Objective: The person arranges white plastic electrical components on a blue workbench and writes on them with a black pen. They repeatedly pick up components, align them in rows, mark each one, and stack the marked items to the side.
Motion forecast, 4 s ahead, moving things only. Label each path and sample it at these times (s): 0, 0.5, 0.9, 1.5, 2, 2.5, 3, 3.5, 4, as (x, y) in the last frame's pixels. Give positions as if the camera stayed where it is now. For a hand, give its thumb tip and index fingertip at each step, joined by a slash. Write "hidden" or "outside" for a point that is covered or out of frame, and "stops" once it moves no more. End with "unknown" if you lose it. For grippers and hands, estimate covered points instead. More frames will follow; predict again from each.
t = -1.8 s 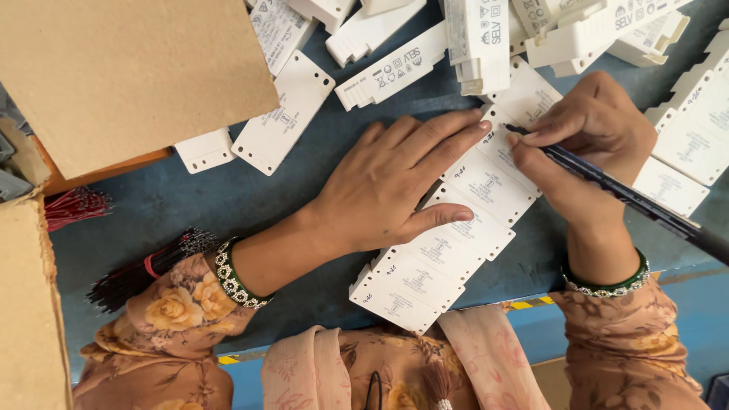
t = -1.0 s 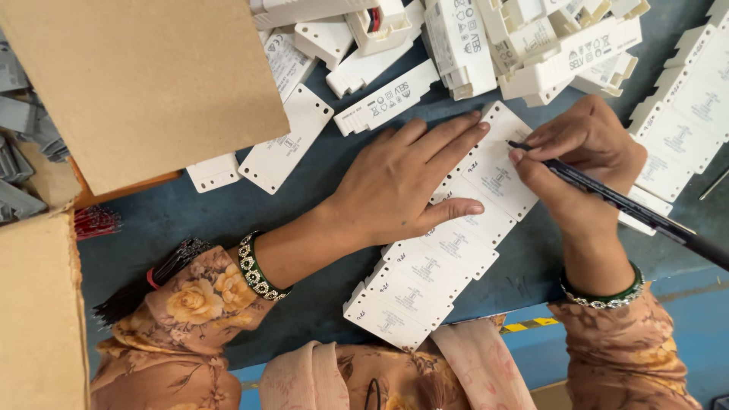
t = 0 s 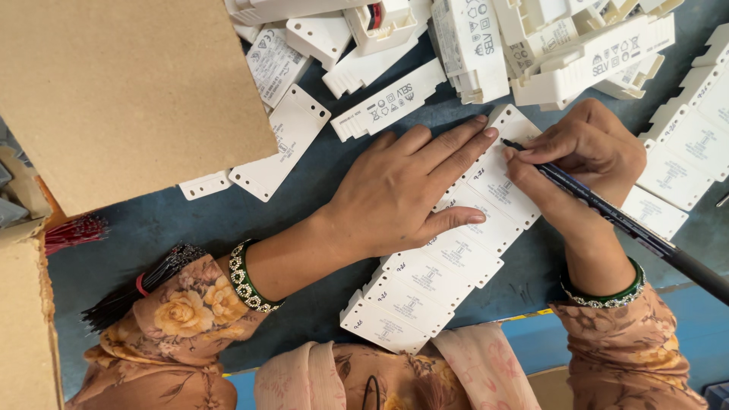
black pen: (620, 219) (616, 213) (618, 212) (619, 213) (618, 210) (620, 211) (682, 213) (646, 339) (556, 340)
group of four white plastic components: (421, 281) (421, 281) (421, 281) (421, 281) (421, 281) (421, 281) (421, 281) (421, 281) (446, 282)
left hand: (483, 222)/(490, 129) (480, 223)/(486, 130) (481, 225)/(486, 131) (481, 225)/(489, 131) (481, 226)/(488, 132) (483, 226)/(492, 132) (497, 222)/(513, 130) (492, 272)/(543, 154) (392, 353)/(454, 303)
right hand: (510, 156)/(531, 156) (509, 155)/(531, 155) (510, 154)/(533, 154) (510, 153)/(532, 153) (511, 151)/(534, 154) (515, 148)/(537, 153) (599, 137)/(611, 144) (662, 281)/(630, 241) (524, 297)/(548, 275)

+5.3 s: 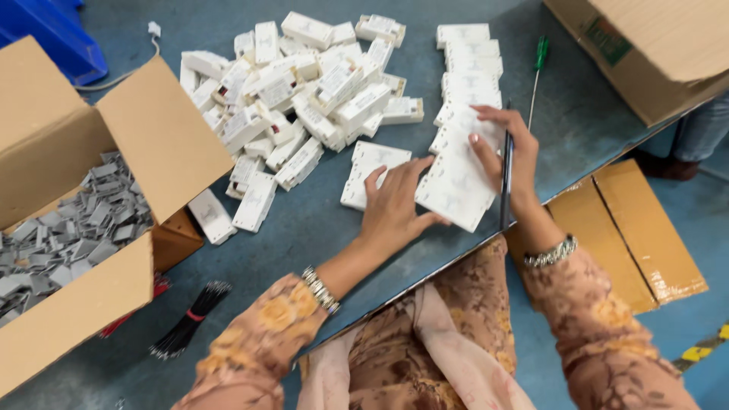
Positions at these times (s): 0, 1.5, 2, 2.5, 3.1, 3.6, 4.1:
black pen: (506, 169) (520, 228) (521, 224) (519, 204) (449, 261) (402, 272) (413, 294)
group of four white plastic components: (461, 180) (482, 124) stops
group of three white plastic components: (374, 174) (497, 71) (492, 90) stops
white plastic component: hidden hidden hidden hidden (341, 247) (352, 245) (356, 270)
white plastic component: hidden hidden hidden hidden (323, 221) (332, 220) (334, 236)
white plastic component: hidden hidden hidden hidden (320, 224) (298, 221) (298, 221)
left hand: (449, 223)/(428, 159) (460, 123)/(511, 41) (476, 114)/(530, 5) (388, 123)/(385, 86) (348, 262)/(351, 229) (326, 235)/(325, 213) (325, 247)/(331, 230)
right hand: (474, 137)/(482, 120) (506, 185)/(509, 193) (510, 179)/(517, 188) (505, 166)/(513, 175) (410, 232)/(420, 225) (368, 258)/(375, 239) (381, 281)/(382, 269)

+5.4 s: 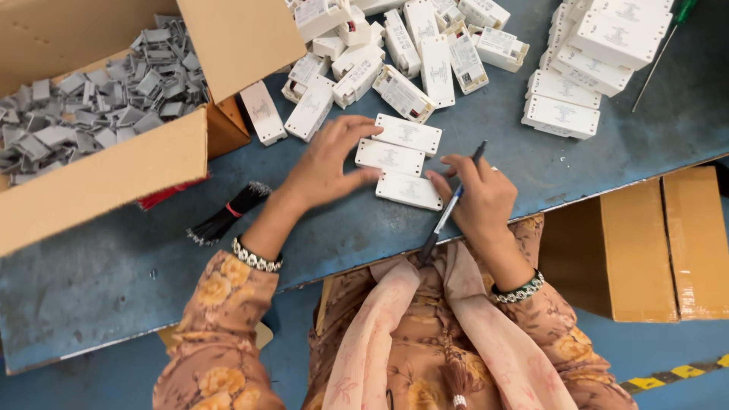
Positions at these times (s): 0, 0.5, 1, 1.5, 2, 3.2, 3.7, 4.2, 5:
black pen: (452, 203) (492, 178) (434, 154) (519, 174) (505, 181) (539, 254) (482, 247) (487, 97) (530, 156)
white plastic component: (409, 190) (415, 212) (400, 222) (400, 222) (400, 222) (400, 222) (377, 195) (369, 164) (369, 164)
white plastic component: (390, 157) (398, 182) (386, 177) stops
white plastic component: (407, 134) (411, 151) (401, 154) stops
white plastic component: (403, 93) (403, 93) (410, 90) (463, 131) (470, 120) (410, 126) stops
white plastic component: (437, 71) (437, 71) (437, 71) (437, 71) (437, 71) (474, 199) (431, 199) (439, 209) (439, 209)
white plastic component: (466, 60) (466, 60) (466, 60) (466, 60) (466, 60) (466, 60) (466, 60) (466, 48) (469, 105)
left hand: (381, 179)/(379, 127) (411, 237)/(435, 167) (402, 249)/(415, 179) (405, 224)/(408, 154) (394, 242)/(395, 154) (393, 248)/(392, 144) (391, 238)/(399, 155) (391, 239)/(401, 157) (395, 242)/(408, 160)
right hand: (434, 173)/(448, 163) (463, 142)/(476, 120) (417, 131)/(420, 109) (481, 143)/(484, 132) (477, 147)/(487, 135) (490, 235)/(490, 206) (444, 235)/(443, 210) (470, 87)/(490, 60) (488, 145)/(493, 123)

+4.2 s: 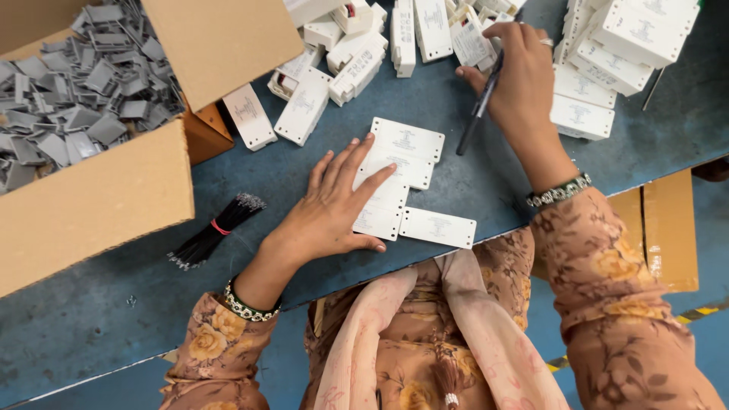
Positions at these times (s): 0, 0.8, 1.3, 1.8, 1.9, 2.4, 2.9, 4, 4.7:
black pen: (489, 87) (536, 157) (493, 97) (490, 96) (513, 118) (552, 190) (544, 197) (566, 121) (554, 190)
white plastic component: (437, 228) (437, 228) (437, 228) (437, 228) (437, 228) (437, 228) (431, 236) (439, 252) (437, 262)
white plastic component: (472, 40) (482, 129) (473, 235) stops
white plastic component: (433, 27) (433, 27) (433, 27) (430, 47) (457, 71) (496, 151) (470, 175) (467, 210) (467, 210)
white plastic component: (511, 37) (511, 37) (511, 37) (511, 37) (511, 37) (511, 37) (511, 37) (486, 96) (498, 132)
left hand: (384, 255)/(392, 164) (389, 258)/(400, 169) (390, 260)/(402, 172) (386, 257)/(398, 170) (383, 255)/(396, 168) (408, 270)/(425, 198) (435, 246)/(444, 234) (429, 270)/(445, 239) outside
right hand: (468, 74)/(493, 43) (489, 144)/(495, 119) (460, 70)/(471, 53) (466, 87)/(453, 59) (490, 110)/(477, 79) (526, 176)/(519, 158) (494, 179)/(490, 166) (508, 104)/(533, 79) (516, 162)/(538, 141)

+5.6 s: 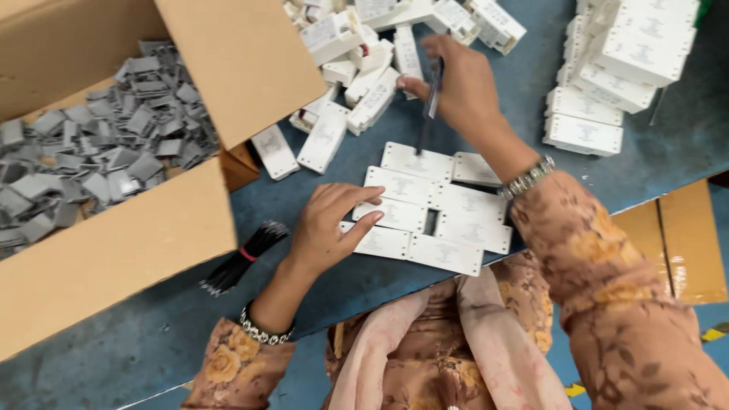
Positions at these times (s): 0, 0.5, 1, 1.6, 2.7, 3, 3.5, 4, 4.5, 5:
black pen: (431, 100) (488, 149) (458, 164) (500, 136) (512, 133) (527, 160) (476, 179) (511, 248) (525, 217) (599, 243)
white plastic component: (445, 254) (445, 254) (445, 254) (445, 254) (445, 254) (445, 254) (438, 253) (454, 260) stops
white plastic component: (478, 170) (478, 170) (478, 170) (478, 170) (478, 170) (478, 170) (452, 180) (478, 180) stops
white plastic component: (408, 59) (433, 117) (425, 132) (402, 129) (402, 129) (402, 129) (402, 129) (410, 129) (420, 125) (420, 125)
white plastic component: (374, 100) (374, 100) (374, 100) (374, 100) (472, 91) (484, 129) (461, 141) (482, 149) (490, 147) (490, 147)
left hand: (381, 213)/(382, 188) (374, 205)/(375, 184) (372, 204)/(371, 186) (374, 209)/(375, 190) (369, 211)/(371, 191) (374, 212)/(374, 188) (414, 267)/(431, 233) (364, 201)/(357, 147) (369, 121)/(386, 93) (364, 236)/(360, 173)
right hand: (408, 83)/(431, 48) (456, 121)/(445, 102) (449, 136)/(450, 129) (455, 88)/(447, 89) (467, 100)/(485, 80) (489, 139)/(497, 123) (456, 157)/(468, 136) (501, 208)/(523, 176) (523, 177)/(542, 151) (536, 194)/(482, 171)

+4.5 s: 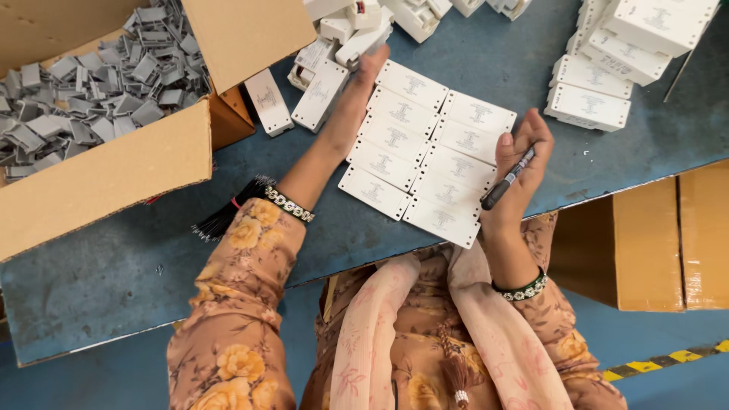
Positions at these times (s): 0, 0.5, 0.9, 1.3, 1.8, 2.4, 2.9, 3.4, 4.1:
black pen: (509, 178) (568, 188) (445, 195) (411, 208) (410, 214) (410, 213) (410, 210) stops
left hand: (360, 60)/(384, 43) (348, 178)/(350, 118) (356, 201)/(353, 152) (348, 199)/(348, 164) stops
right hand: (511, 136)/(533, 112) (513, 139)/(467, 119) (375, 192)/(380, 184) (356, 197)/(361, 193) (358, 200)/(366, 194) (360, 199)/(366, 192) stops

